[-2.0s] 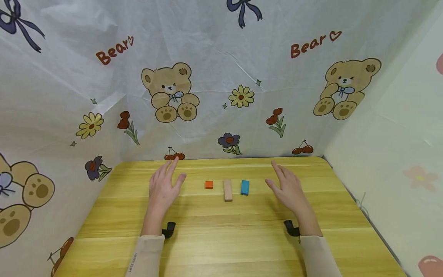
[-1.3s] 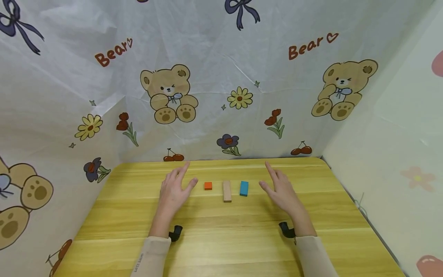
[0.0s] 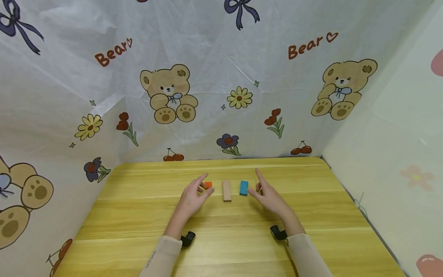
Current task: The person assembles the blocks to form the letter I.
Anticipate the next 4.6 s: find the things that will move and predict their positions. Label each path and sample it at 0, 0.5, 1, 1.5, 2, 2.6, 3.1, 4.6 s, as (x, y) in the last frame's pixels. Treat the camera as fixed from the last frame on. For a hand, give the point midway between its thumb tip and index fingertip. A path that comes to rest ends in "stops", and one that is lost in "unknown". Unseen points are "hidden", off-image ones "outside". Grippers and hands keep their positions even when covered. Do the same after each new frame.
left hand: (214, 181) (218, 186) (221, 190) (225, 193) stops
right hand: (255, 180) (252, 184) (251, 184) (249, 186) (248, 188) stops

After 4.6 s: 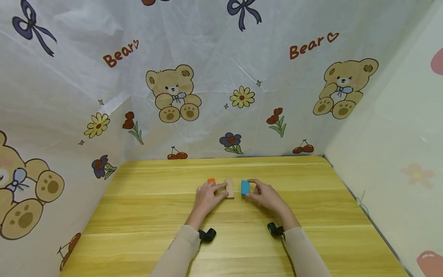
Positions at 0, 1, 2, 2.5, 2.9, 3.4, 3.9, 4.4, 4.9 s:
blue rectangular block: (245, 188) (242, 190) (237, 196) (234, 199) (234, 202) (233, 204) stops
right hand: (249, 188) (246, 190) (240, 197) (238, 201) (237, 203) stops

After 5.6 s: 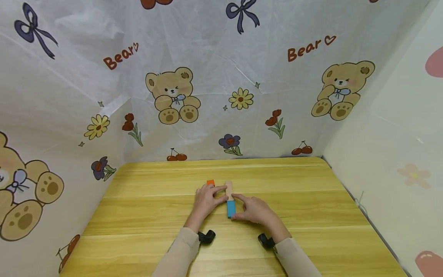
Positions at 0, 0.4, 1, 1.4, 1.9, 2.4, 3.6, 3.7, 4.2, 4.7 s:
left hand: (230, 193) (230, 194) (231, 196) (231, 199) (231, 200) (229, 197) (216, 185) (215, 184) stops

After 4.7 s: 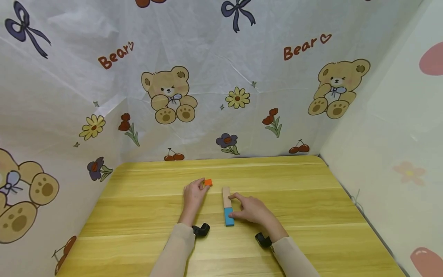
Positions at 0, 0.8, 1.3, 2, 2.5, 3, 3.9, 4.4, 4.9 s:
orange square block: (208, 182) (209, 182) (209, 179) (214, 178) (218, 179) (221, 179) (224, 180) stops
left hand: (210, 182) (210, 182) (211, 180) (216, 179) (220, 180) (223, 180) stops

